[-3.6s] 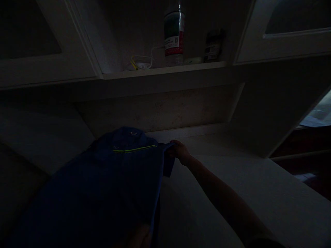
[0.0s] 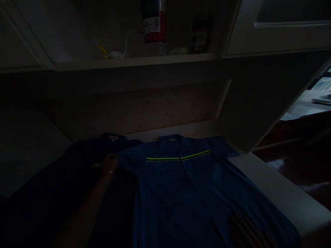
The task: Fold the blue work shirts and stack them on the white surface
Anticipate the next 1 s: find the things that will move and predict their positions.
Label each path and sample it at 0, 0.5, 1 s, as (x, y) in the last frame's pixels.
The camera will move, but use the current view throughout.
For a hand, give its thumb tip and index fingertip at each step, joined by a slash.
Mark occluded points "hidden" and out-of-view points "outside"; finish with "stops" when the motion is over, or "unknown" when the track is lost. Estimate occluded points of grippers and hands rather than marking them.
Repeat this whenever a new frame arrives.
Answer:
left hand: (121, 153)/(119, 154) (115, 145)/(114, 146) (126, 167)/(123, 168)

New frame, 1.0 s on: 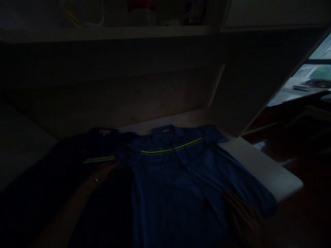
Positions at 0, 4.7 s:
blue short-sleeved work shirt with thin yellow stripes: (182, 186) (204, 193)
left hand: (121, 161)/(118, 163) (143, 167)/(141, 170)
right hand: (231, 211)/(224, 197) (256, 152)/(254, 152)

